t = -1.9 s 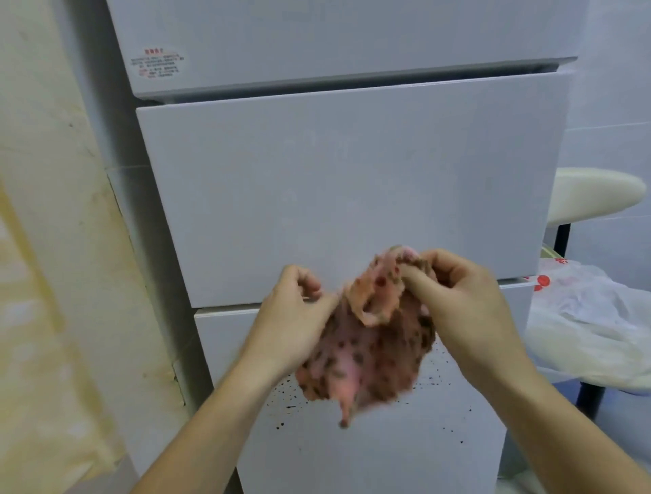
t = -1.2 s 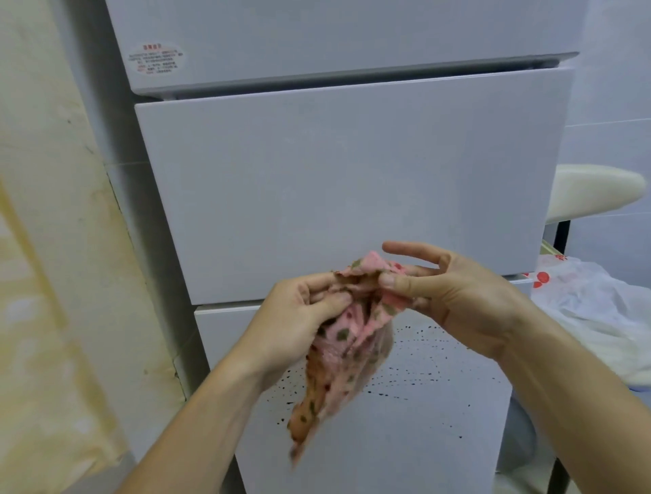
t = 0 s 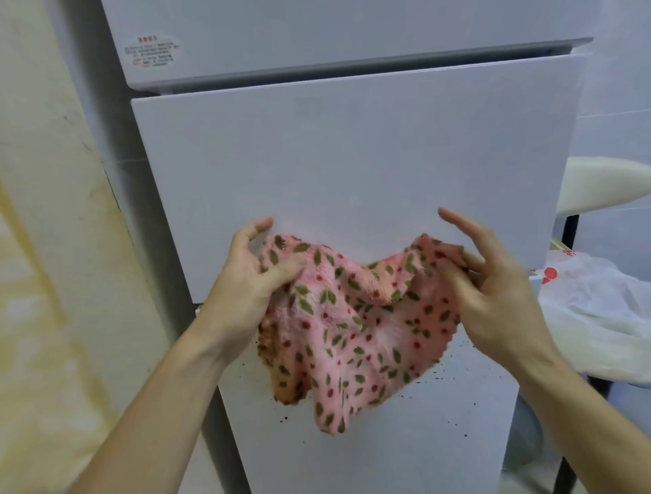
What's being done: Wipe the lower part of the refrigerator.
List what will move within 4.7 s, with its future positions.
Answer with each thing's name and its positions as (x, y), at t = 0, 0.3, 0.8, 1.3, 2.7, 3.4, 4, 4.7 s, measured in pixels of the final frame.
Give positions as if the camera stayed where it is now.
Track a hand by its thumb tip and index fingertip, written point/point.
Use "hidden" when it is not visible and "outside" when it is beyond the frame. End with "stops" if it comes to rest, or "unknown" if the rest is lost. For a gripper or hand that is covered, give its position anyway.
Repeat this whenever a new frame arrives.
pink leaf-patterned cloth: (354, 326) (363, 329) (342, 319) (353, 302) (370, 390) (331, 311) (350, 317) (321, 313)
left hand: (304, 257)/(281, 217) (277, 239)/(285, 210) (270, 295)/(282, 261) (273, 280)/(265, 284) (307, 410)/(343, 371) (312, 259)/(334, 259) (297, 273)/(280, 257) (271, 265)/(283, 262)
right hand: (443, 259)/(443, 204) (453, 232)/(470, 204) (442, 261)/(437, 234) (461, 232)/(435, 256) (374, 238)/(373, 289) (407, 249)/(403, 328) (373, 272)/(395, 245) (367, 275)/(365, 266)

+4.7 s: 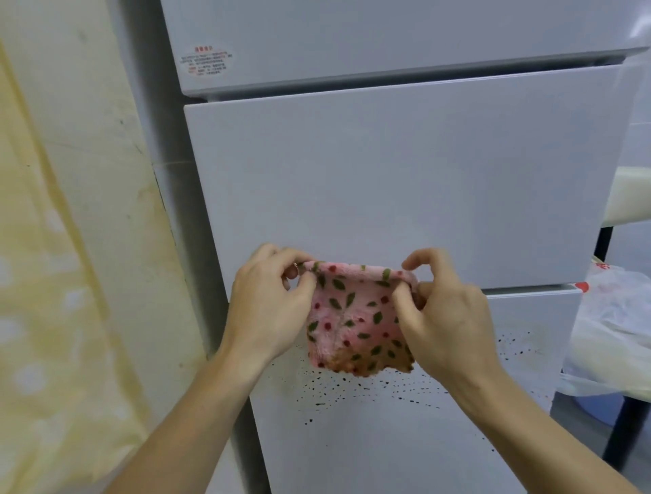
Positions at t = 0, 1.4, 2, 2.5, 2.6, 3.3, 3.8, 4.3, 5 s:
pink leaf-patterned cloth: (358, 318) (263, 293) (239, 166) (283, 172) (287, 117) (339, 200) (362, 233) (410, 143) (458, 235)
left hand: (309, 269)/(322, 266) (162, 190)/(132, 143) (172, 195)/(137, 144) (168, 194)/(138, 142) (172, 193)/(139, 141) (250, 218)/(234, 170) (266, 202)/(250, 153) (293, 202)/(250, 152) (352, 212)/(326, 161)
right hand: (405, 283)/(404, 273) (234, 301)/(225, 259) (190, 176)/(197, 119) (243, 181)/(249, 129) (243, 110)/(254, 54) (305, 203)/(315, 154) (340, 235)/(351, 192) (373, 139)/(400, 81) (439, 241)/(446, 190)

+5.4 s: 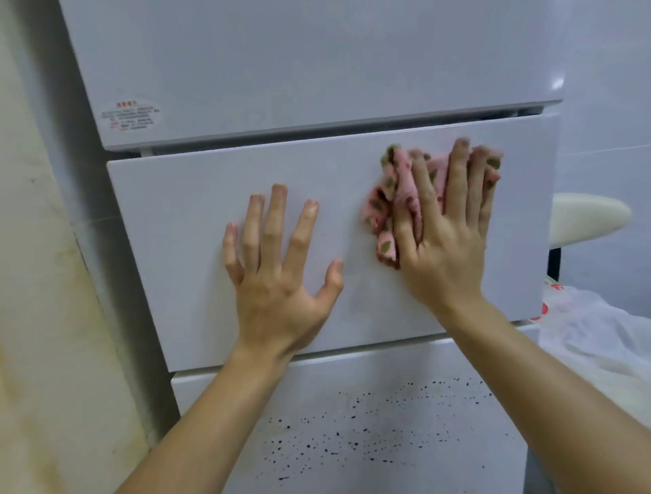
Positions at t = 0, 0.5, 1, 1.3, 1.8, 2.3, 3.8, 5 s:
pink leaf-patterned cloth: (427, 202) (469, 239) (502, 288) (509, 239) (530, 232) (396, 280) (314, 323) (206, 410)
left hand: (332, 253)/(305, 200) (367, 256)/(337, 206) (380, 247)/(351, 198) (379, 247)/(349, 198) (380, 246)/(349, 198) (310, 270)/(266, 214) (208, 308)/(177, 263) (127, 355)/(96, 324)
right hand: (408, 204)/(424, 159) (454, 224)/(463, 181) (487, 285)/(501, 246) (498, 235)/(517, 196) (535, 219)/(553, 204) (376, 277)/(412, 234) (295, 329)/(299, 284) (190, 429)/(180, 395)

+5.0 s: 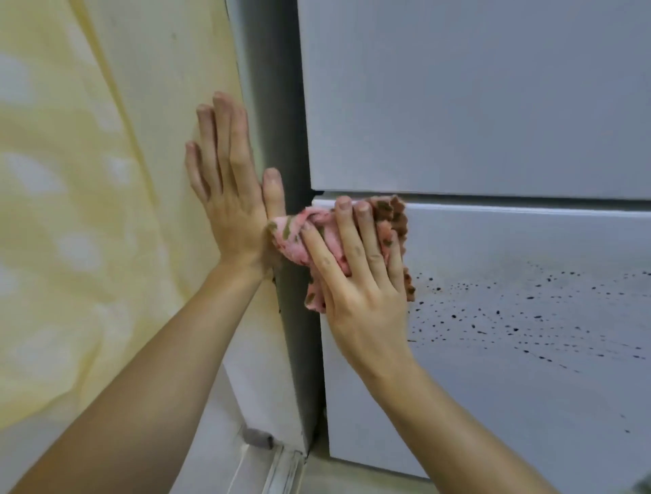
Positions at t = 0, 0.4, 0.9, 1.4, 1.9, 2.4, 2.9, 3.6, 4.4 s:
pink leaf-patterned cloth: (344, 247) (346, 334) (340, 279) (350, 253) (357, 338) (420, 253) (425, 295) (414, 328) (441, 336)
left hand: (263, 162)/(230, 113) (261, 223)/(241, 179) (260, 228)/(243, 184) (261, 231)/(244, 184) (281, 267)/(251, 227) (294, 274)/(257, 232) (345, 292)/(318, 248) (339, 289)/(323, 248) (342, 290)/(334, 243)
right hand: (322, 265)/(319, 223) (342, 348)/(328, 306) (331, 289)/(319, 255) (355, 249)/(335, 217) (352, 352)/(341, 319) (399, 266)/(434, 225) (420, 304)/(452, 270) (419, 341)/(405, 308) (444, 352)/(435, 312)

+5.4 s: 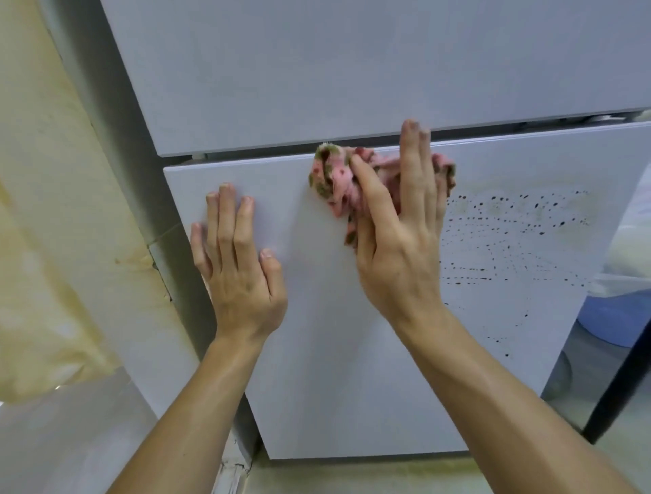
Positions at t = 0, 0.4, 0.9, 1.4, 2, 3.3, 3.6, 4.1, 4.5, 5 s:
pink leaf-patterned cloth: (374, 185) (364, 298) (373, 185) (378, 236) (391, 311) (447, 273) (451, 303) (484, 256) (503, 257) (524, 292)
left hand: (260, 247)/(238, 197) (276, 247)/(256, 199) (278, 249)/(258, 198) (292, 246)/(274, 197) (309, 244)/(289, 194) (372, 250)/(358, 196) (373, 251)/(358, 195) (386, 252)/(380, 193) (402, 258)/(397, 198) (412, 259)/(410, 197)
right hand: (380, 197)/(368, 150) (361, 313)/(354, 274) (381, 218)/(376, 165) (398, 252)/(376, 217) (405, 329)/(389, 290) (444, 292)/(455, 253) (457, 316)/(454, 274) (479, 274)/(499, 235) (498, 273)/(520, 225) (514, 302)/(545, 263)

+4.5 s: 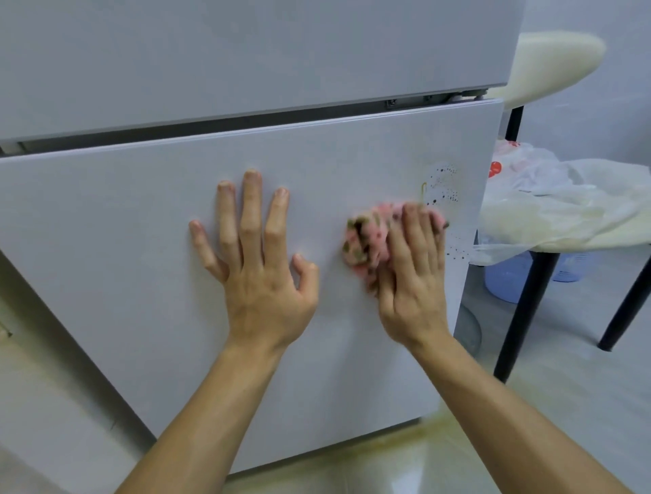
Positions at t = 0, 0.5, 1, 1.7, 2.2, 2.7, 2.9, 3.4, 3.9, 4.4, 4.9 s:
pink leaf-patterned cloth: (389, 239) (412, 271) (443, 132) (457, 139) (324, 165) (386, 130) (253, 161) (286, 159) (120, 228) (61, 212) (122, 384)
left hand: (289, 251)/(269, 186) (300, 251)/(283, 185) (315, 250)/(312, 183) (316, 254)/(313, 186) (286, 235)/(259, 177) (195, 236)/(165, 181) (153, 252)/(108, 195) (144, 248)/(94, 202) (34, 285)/outside outside outside
right hand: (388, 255)/(398, 206) (405, 281)/(426, 241) (442, 161)/(481, 106) (450, 167)/(489, 112) (327, 200)/(336, 141) (371, 172)/(410, 114) (258, 195)/(273, 135) (291, 194)/(301, 135) (137, 255)/(120, 207) (117, 233)/(62, 196) (149, 373)/(118, 371)

